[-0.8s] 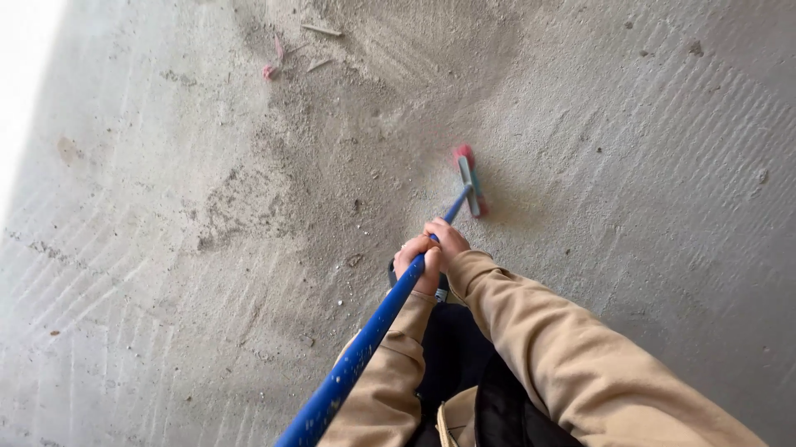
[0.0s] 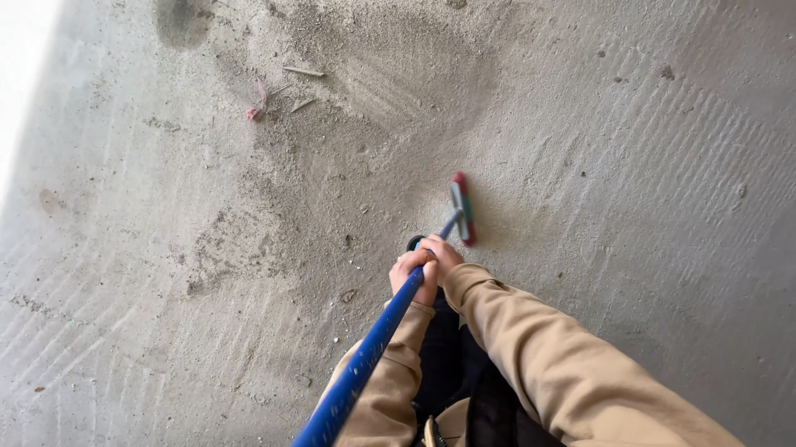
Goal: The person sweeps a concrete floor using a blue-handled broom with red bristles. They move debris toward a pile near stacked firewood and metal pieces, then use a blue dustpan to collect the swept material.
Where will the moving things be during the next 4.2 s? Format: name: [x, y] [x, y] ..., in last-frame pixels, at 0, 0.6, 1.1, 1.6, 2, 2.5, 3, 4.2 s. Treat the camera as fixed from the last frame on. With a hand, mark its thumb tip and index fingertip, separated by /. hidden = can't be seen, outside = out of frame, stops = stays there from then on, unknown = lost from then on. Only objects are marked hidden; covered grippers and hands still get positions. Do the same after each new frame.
blue-handled broom with red bristles: [414, 278] [416, 252] [408, 243] [402, 241] [406, 234] [400, 229] [414, 221] [431, 181]
left hand: [430, 261]/[434, 268] [436, 232]/[438, 242] [421, 216]/[422, 228] [415, 209]/[418, 221] [427, 212]/[431, 220] [415, 197]/[419, 206] [430, 194]/[434, 202] [453, 144]/[456, 155]
right hand: [424, 255]/[424, 258] [433, 236]/[437, 236] [407, 213]/[411, 217] [409, 212]/[408, 207] [423, 208]/[431, 214] [401, 196]/[407, 196] [428, 203]/[433, 205] [441, 162]/[444, 162]

